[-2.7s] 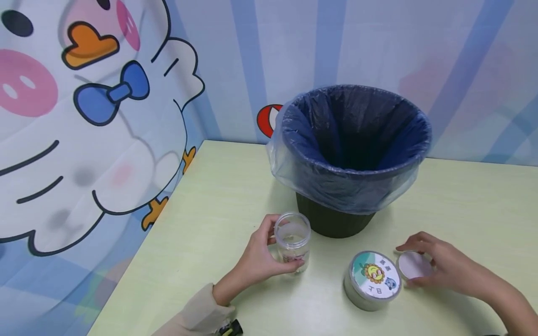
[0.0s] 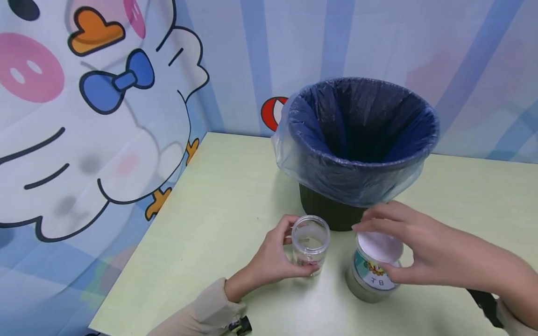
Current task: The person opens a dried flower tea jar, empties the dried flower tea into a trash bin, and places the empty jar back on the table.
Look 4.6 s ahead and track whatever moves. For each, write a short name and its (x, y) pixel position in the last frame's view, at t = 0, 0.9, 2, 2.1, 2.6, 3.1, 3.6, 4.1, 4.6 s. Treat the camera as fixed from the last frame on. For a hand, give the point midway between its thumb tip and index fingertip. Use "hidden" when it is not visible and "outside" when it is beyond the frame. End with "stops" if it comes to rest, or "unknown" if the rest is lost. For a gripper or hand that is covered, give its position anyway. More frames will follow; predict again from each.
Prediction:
small white lid: (380, 244) (348, 229) (324, 222) (322, 222) (317, 224) (314, 226) stops
right hand: (358, 245) (333, 232) (313, 226) (312, 227) (308, 227) (307, 232) (304, 233) (304, 230) (301, 229)

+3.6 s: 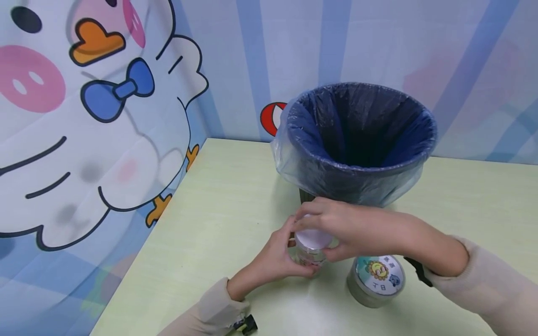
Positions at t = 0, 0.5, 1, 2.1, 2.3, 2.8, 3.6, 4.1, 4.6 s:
right hand: (304, 238) (304, 234) (302, 233) (305, 241) (304, 240) (300, 237) (298, 228) (299, 241) (301, 238)

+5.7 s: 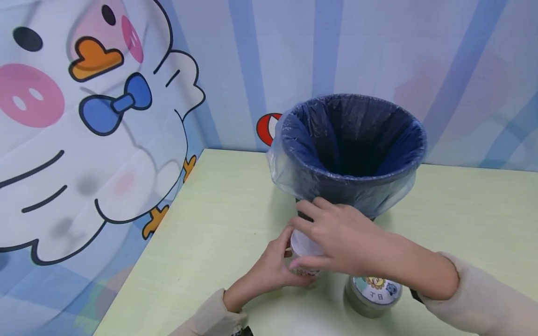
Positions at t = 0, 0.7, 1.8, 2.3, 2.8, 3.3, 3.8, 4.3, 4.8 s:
right hand: (290, 241) (299, 251) (302, 242) (301, 255) (295, 247) (298, 249) (297, 246) stops

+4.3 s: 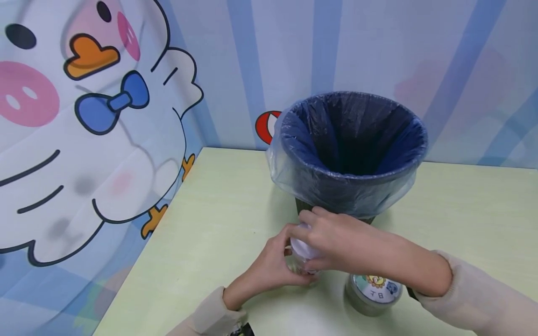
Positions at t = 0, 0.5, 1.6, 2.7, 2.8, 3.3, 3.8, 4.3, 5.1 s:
left hand: (309, 247) (309, 247) (290, 249) (300, 291) (306, 293) (331, 295) (347, 280) (355, 275) (363, 274)
right hand: (294, 245) (293, 245) (322, 237) (357, 252) (358, 254) (361, 263) (364, 270) (365, 272) (359, 277)

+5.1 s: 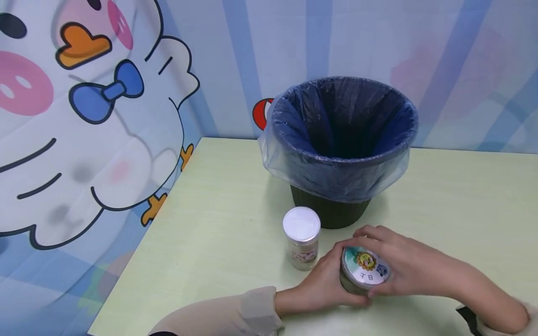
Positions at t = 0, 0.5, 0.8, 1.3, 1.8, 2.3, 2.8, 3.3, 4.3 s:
wide jar of dried flower tea: (361, 280) (360, 279) (361, 279) (366, 273) (370, 261) (364, 239) (355, 224) (338, 216) (327, 216)
lid with sunflower label: (367, 264) (366, 265) (369, 264) (378, 256) (386, 243) (386, 218) (379, 205) (368, 199) (353, 202)
left hand: (355, 260) (356, 260) (357, 260) (365, 252) (367, 239) (362, 223) (355, 216) (344, 211) (330, 212)
right hand: (350, 262) (348, 263) (348, 262) (355, 257) (359, 244) (360, 224) (355, 211) (347, 204) (334, 208)

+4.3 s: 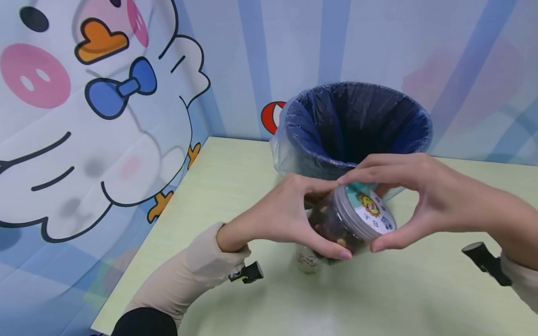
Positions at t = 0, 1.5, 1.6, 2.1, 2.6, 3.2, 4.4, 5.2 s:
wide jar of dried flower tea: (345, 222) (339, 206) (338, 207) (337, 217) (334, 216) (333, 201) (337, 207) (333, 203)
lid with sunflower label: (370, 209) (368, 194) (367, 194) (367, 206) (365, 207) (365, 190) (371, 199) (364, 192)
left hand: (342, 217) (340, 206) (340, 208) (340, 218) (337, 215) (337, 204) (340, 210) (336, 204)
right hand: (348, 214) (342, 197) (342, 198) (344, 212) (346, 213) (345, 192) (349, 203) (342, 188)

